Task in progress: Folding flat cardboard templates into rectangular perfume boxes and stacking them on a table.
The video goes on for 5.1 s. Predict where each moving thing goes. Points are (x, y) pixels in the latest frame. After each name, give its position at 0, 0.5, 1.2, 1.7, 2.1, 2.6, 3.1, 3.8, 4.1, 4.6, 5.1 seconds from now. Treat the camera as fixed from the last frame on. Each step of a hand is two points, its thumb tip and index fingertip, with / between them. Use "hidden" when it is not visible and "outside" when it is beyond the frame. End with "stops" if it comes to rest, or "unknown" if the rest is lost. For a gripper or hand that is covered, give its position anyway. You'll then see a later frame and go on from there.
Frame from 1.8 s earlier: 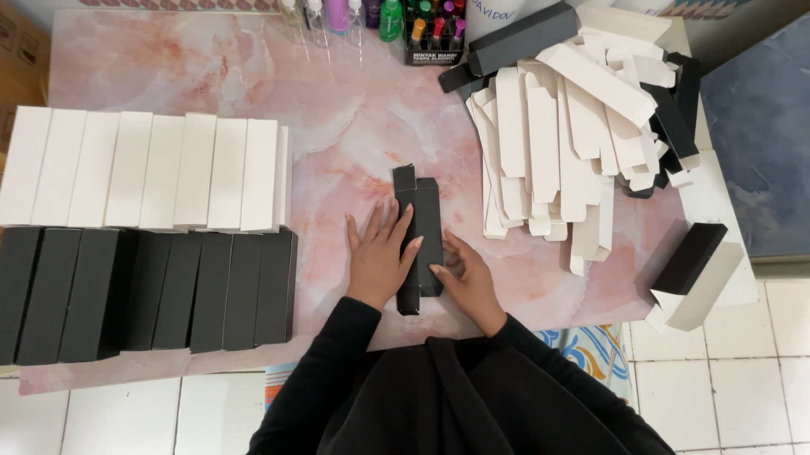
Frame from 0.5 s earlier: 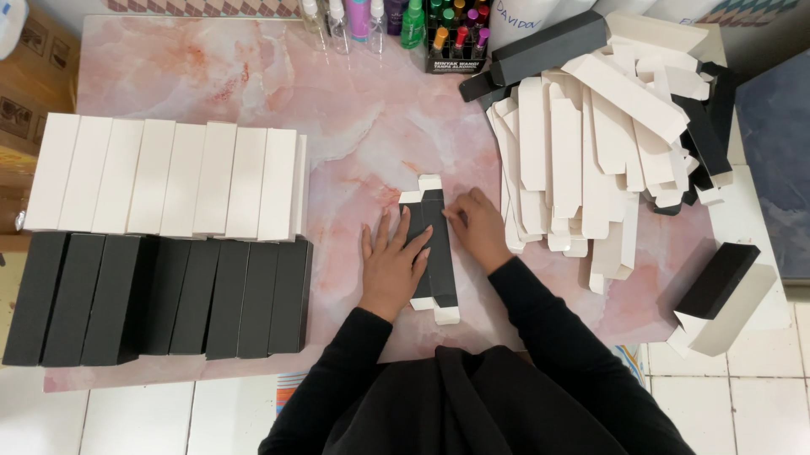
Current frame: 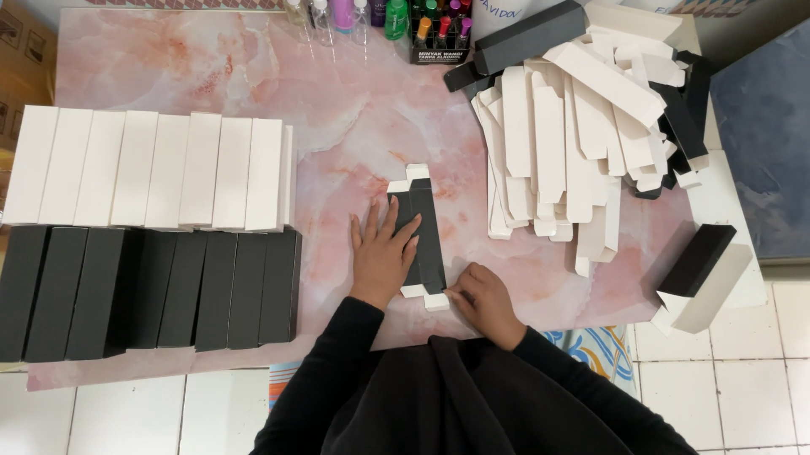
black cardboard perfume box: (419, 238) (416, 236) (408, 272) (412, 280) (411, 282) (408, 284) (410, 283) (376, 223) (406, 249) (413, 276) (415, 280)
left hand: (417, 238)/(420, 216) (415, 242)/(400, 205) (404, 245)/(385, 205) (413, 237)/(402, 230) (412, 240)/(396, 235) (408, 236)/(397, 245) (410, 240)/(397, 244) (361, 224)/(355, 199) (402, 237)/(395, 234) (402, 242)/(380, 202) (409, 243)/(397, 226)
right hand: (446, 293)/(456, 294) (417, 216)/(431, 182) (414, 235)/(425, 218) (421, 236)/(421, 213) (418, 233)/(419, 229) (410, 228)/(416, 230) (415, 236)/(419, 235) (411, 268)/(411, 238) (441, 213)/(433, 203) (409, 238)/(406, 227) (413, 229)/(417, 238)

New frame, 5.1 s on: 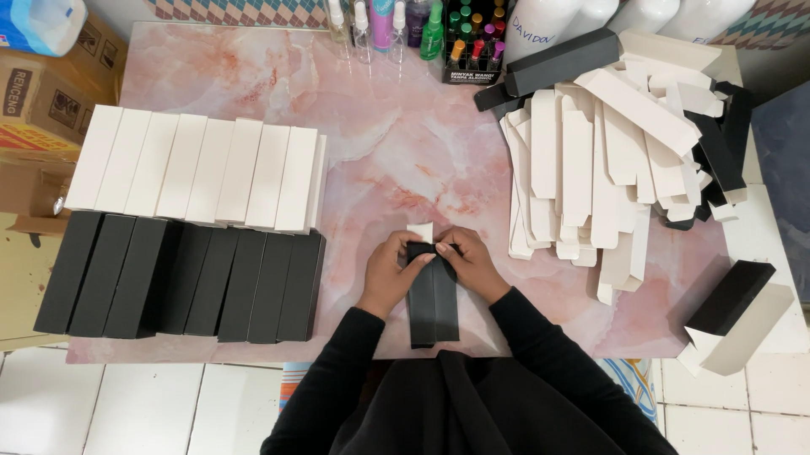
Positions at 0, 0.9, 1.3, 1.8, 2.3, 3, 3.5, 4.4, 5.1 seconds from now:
black cardboard perfume box: (433, 292) (434, 295) (434, 293) (432, 294) (426, 289) (420, 277) (438, 269) (434, 263) (435, 239)
left hand: (430, 255)/(419, 237) (433, 250)/(427, 244) (435, 247)/(424, 250) (435, 255)/(416, 261) (421, 247)/(413, 248) (419, 253)/(414, 220) (411, 273)/(423, 255) (436, 252)/(396, 195) (439, 230)/(435, 203)
right hand: (435, 242)/(437, 251) (436, 248)/(435, 247) (438, 244)/(438, 244) (436, 246)/(436, 246) (437, 245)/(436, 233) (434, 264)/(444, 256) (446, 261)/(465, 255) (460, 229)/(467, 208) (451, 193)/(455, 195)

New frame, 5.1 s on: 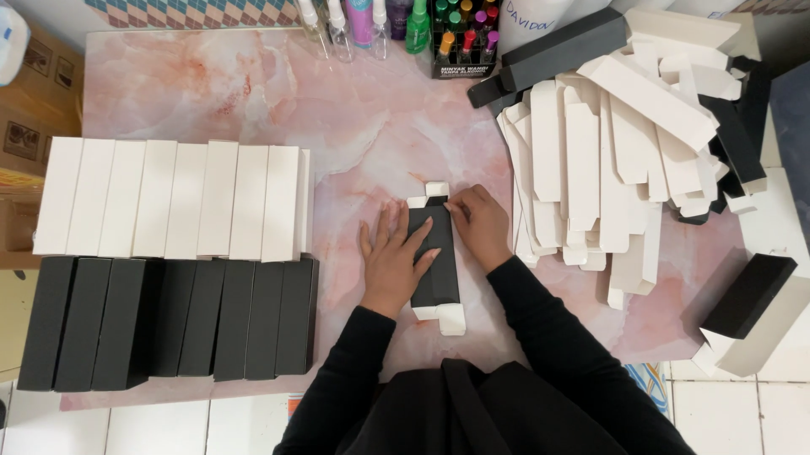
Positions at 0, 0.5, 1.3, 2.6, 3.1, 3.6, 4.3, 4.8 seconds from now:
left hand: (437, 249)/(431, 219) (438, 245)/(430, 216) (415, 241)/(416, 211) (423, 259)/(425, 229) (423, 255)/(426, 227) (426, 253)/(427, 226) (427, 262)/(413, 224) (430, 264)/(429, 236)
right hand: (447, 205)/(452, 206) (459, 288)/(464, 291) (444, 257)/(427, 248) (441, 265)/(434, 247) (445, 204)/(455, 206) (441, 299)/(449, 299) (421, 281)/(416, 261) (440, 223)/(445, 221)

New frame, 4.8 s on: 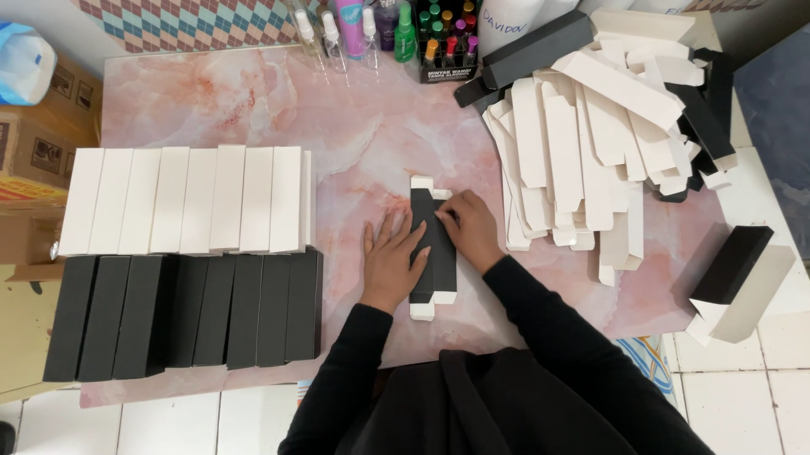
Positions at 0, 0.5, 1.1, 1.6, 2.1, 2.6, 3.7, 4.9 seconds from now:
black cardboard perfume box: (433, 246) (429, 245) (431, 247) (432, 246) (433, 253) (429, 248) (425, 223) (425, 231)
left hand: (427, 248)/(425, 222) (420, 242)/(424, 220) (432, 248)/(422, 222) (435, 246)/(424, 221) (431, 256)/(419, 228) (435, 259)/(402, 226) (428, 194)/(412, 154) (426, 181)/(419, 187)
right hand: (435, 212)/(440, 211) (434, 255)/(441, 255) (454, 204)/(463, 207) (450, 290)/(458, 291) (455, 262)/(463, 237) (434, 255)/(444, 207) (439, 181)/(446, 168) (433, 180)/(435, 178)

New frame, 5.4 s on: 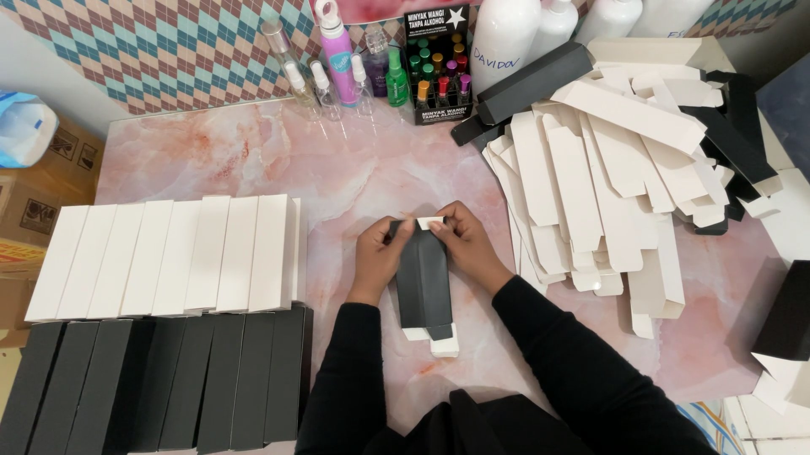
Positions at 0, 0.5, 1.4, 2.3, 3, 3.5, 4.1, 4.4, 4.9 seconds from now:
black cardboard perfume box: (424, 281) (380, 207) (428, 273) (410, 231) (431, 234) (431, 241) (420, 245) stops
left hand: (409, 220)/(408, 239) (366, 204)/(362, 189) (424, 235)/(400, 192) (387, 214)/(354, 183) (432, 245)/(402, 206) (432, 259)/(426, 227) (423, 256)/(408, 237) (421, 256)/(414, 241) (419, 258)/(416, 247)
right hand: (435, 222)/(437, 219) (425, 259)/(424, 239) (436, 216)/(437, 231) (431, 232)/(435, 226) (444, 237)/(452, 194) (439, 251)/(439, 236) (430, 238)/(425, 234) (436, 248)/(426, 238) (427, 255)/(419, 242)

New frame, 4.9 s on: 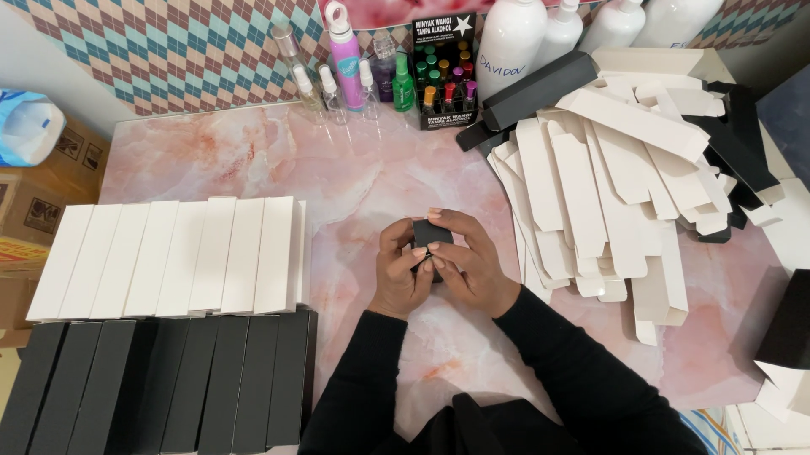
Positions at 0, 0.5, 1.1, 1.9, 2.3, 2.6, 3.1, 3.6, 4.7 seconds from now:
black cardboard perfume box: (429, 246) (450, 189) (393, 208) (443, 248) (439, 257) (440, 257) (440, 256) (426, 254) (435, 248)
left hand: (427, 261)/(424, 251) (419, 228)/(414, 221) (402, 226)/(359, 192) (447, 271)/(436, 233) (443, 271)/(429, 238) (445, 273)/(423, 247) (441, 272)/(432, 258) (390, 219)/(392, 204) (455, 264)/(444, 214)
right hand: (436, 258)/(429, 245) (495, 199)/(506, 211) (428, 245)/(428, 216) (447, 260)/(449, 233) (447, 262)/(465, 244) (448, 252)/(451, 245) (442, 267)/(442, 253) (426, 257)/(443, 191) (441, 236)/(457, 192)

